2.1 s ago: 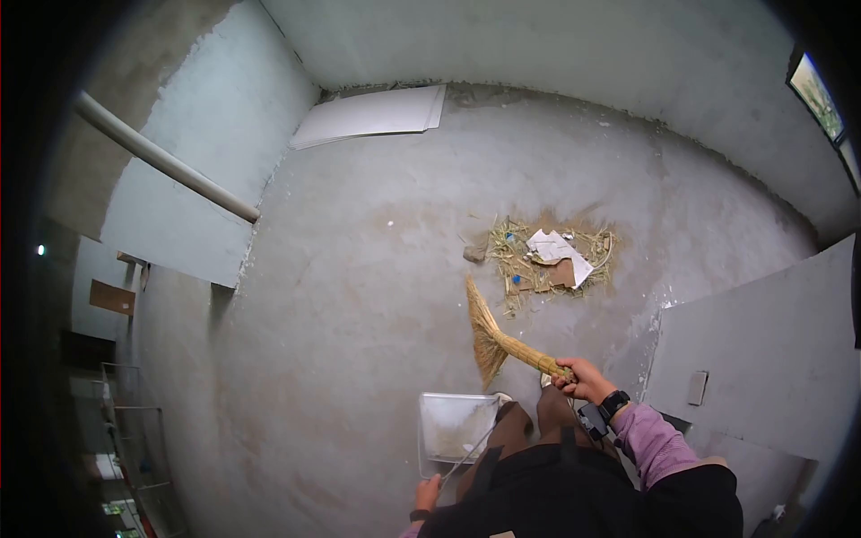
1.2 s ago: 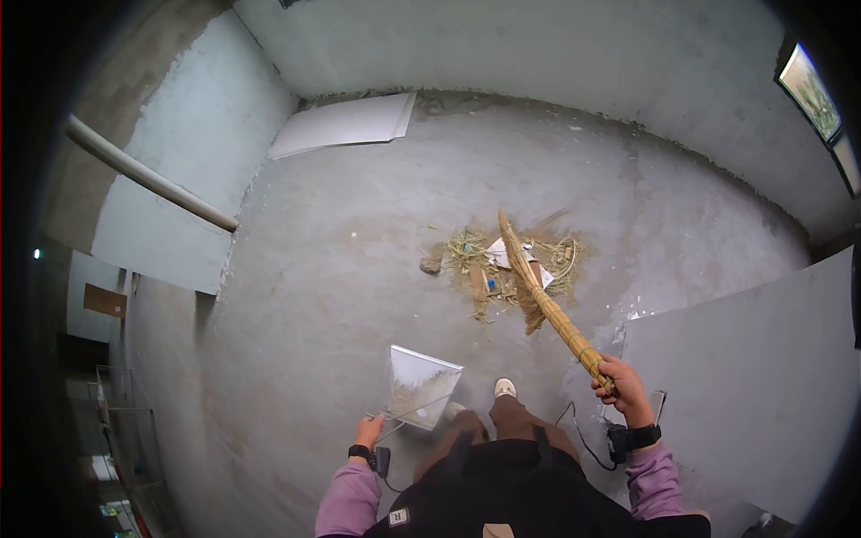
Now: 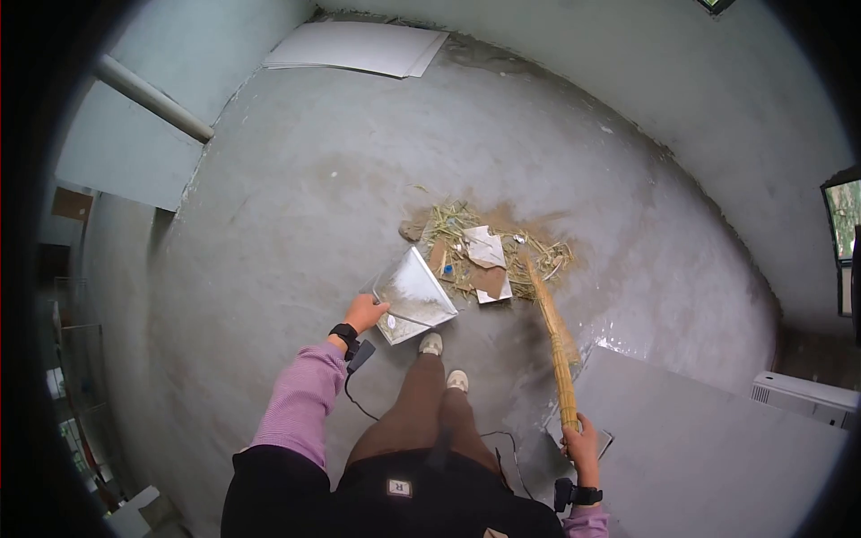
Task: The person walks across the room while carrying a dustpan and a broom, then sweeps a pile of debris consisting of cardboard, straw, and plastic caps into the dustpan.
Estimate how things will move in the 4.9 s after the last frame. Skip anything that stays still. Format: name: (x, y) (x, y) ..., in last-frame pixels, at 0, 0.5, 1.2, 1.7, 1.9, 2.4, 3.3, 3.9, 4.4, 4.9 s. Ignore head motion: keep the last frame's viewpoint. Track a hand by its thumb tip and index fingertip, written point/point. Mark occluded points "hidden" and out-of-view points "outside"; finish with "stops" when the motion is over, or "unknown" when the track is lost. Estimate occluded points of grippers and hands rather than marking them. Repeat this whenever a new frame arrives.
straw broom: (558, 336) (523, 316) (452, 324) (502, 290) (516, 277) (540, 289) (542, 261) (516, 280) (459, 328) (521, 324)
metal dustpan: (412, 296) (392, 280) (376, 278) (381, 275) (380, 276) (380, 278) (388, 281) (383, 286) (374, 287) (374, 290)
torn white cardboard piece: (484, 247) (475, 241) (417, 240) (453, 214) (486, 200) (487, 219) (484, 219) (457, 260) (455, 268) (451, 278)
brown and white cardboard piece with blue stripe: (491, 282) (481, 276) (464, 266) (446, 255) (446, 255) (446, 255) (446, 255) (436, 292) (386, 299) (389, 304)
pile of straw: (498, 252) (498, 252) (498, 252) (498, 252) (498, 252) (498, 252) (498, 252) (464, 236) (466, 245) (466, 245)
blue plastic cap: (448, 269) (448, 269) (448, 269) (448, 269) (448, 269) (448, 269) (418, 273) (418, 274) hidden hidden
red plastic cap: hidden hidden hidden hidden (445, 236) (445, 236) (445, 236) (423, 247) (402, 259) (401, 270)
left hand: (388, 306)/(377, 307) (377, 295)/(366, 296) (367, 298)/(360, 300) (365, 297)/(359, 299) (365, 298)/(359, 299) (367, 298)/(361, 300) (371, 304)/(365, 306) stops
right hand: (566, 428)/(576, 414) (528, 425)/(548, 403) (527, 457)/(539, 427) (578, 436)/(587, 407) (572, 412)/(585, 390) (552, 394)/(571, 373) (579, 373)/(588, 357) (557, 373)/(566, 350) (531, 426)/(538, 405) (553, 434)/(567, 413)

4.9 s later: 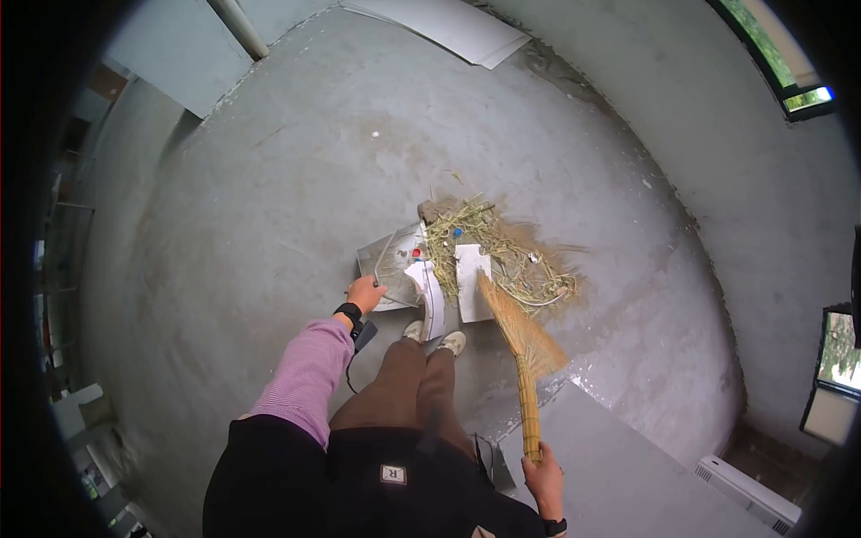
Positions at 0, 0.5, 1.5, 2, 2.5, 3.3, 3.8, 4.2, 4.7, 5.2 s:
straw broom: (526, 350) (462, 342) (473, 335) (495, 339) (448, 331) (510, 420) (482, 397) (461, 366) (505, 372) (466, 348)
metal dustpan: (391, 269) (381, 266) (379, 266) (379, 265) (374, 260) (381, 295) (380, 307) (376, 306) (386, 306) (379, 300)
torn white cardboard piece: (472, 282) (429, 259) (404, 254) (408, 257) (382, 250) (400, 281) (393, 284) (377, 270) (382, 271) (386, 273)
brown and white cardboard piece with blue stripe: (429, 299) (429, 299) (429, 299) (429, 299) (415, 266) (436, 318) (421, 336) (377, 328) (411, 295) (393, 307)
blue plastic cap: (457, 231) (457, 231) (409, 227) hidden hidden hidden hidden hidden hidden hidden
red plastic cap: (416, 253) hidden hidden hidden hidden hidden hidden (392, 266) hidden hidden
left hand: (385, 288)/(376, 287) (386, 288)/(377, 287) (384, 284)/(376, 283) (384, 282)/(376, 282) (383, 285)/(375, 283) (376, 308)/(365, 304) (374, 318)/(365, 314) stops
right hand: (525, 460)/(543, 444) (489, 457)/(503, 434) (491, 450)/(506, 427) (509, 466)/(528, 446) (482, 453)/(496, 428) (506, 505)/(523, 492) (493, 491)/(508, 475) (494, 487)/(507, 466) (528, 479)/(544, 461) (497, 455)/(505, 435)

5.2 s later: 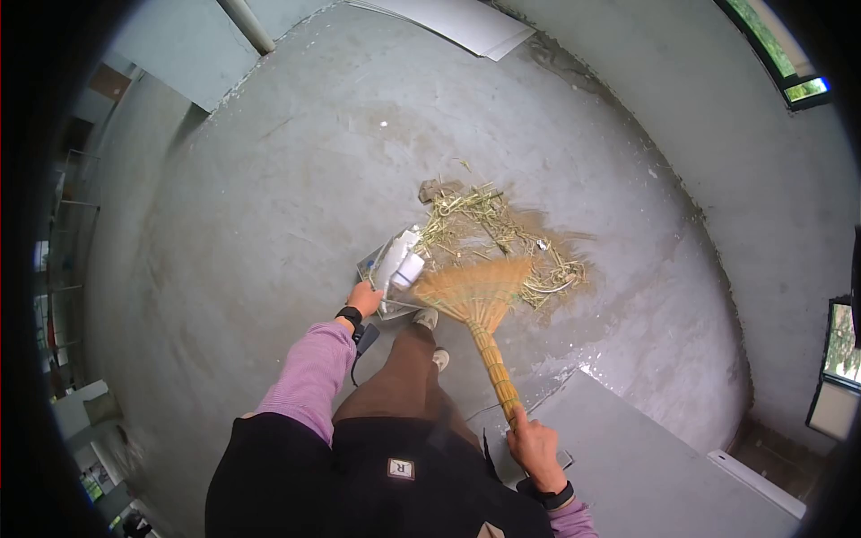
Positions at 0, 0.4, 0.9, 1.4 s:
straw broom: (479, 320) (528, 318) (527, 312) (504, 308)
brown and white cardboard piece with blue stripe: (408, 270) (424, 276) (431, 278) (412, 278)
right hand: (512, 432)/(520, 411) (574, 436)/(580, 412) (544, 424)/(556, 403) (553, 426)/(563, 401)

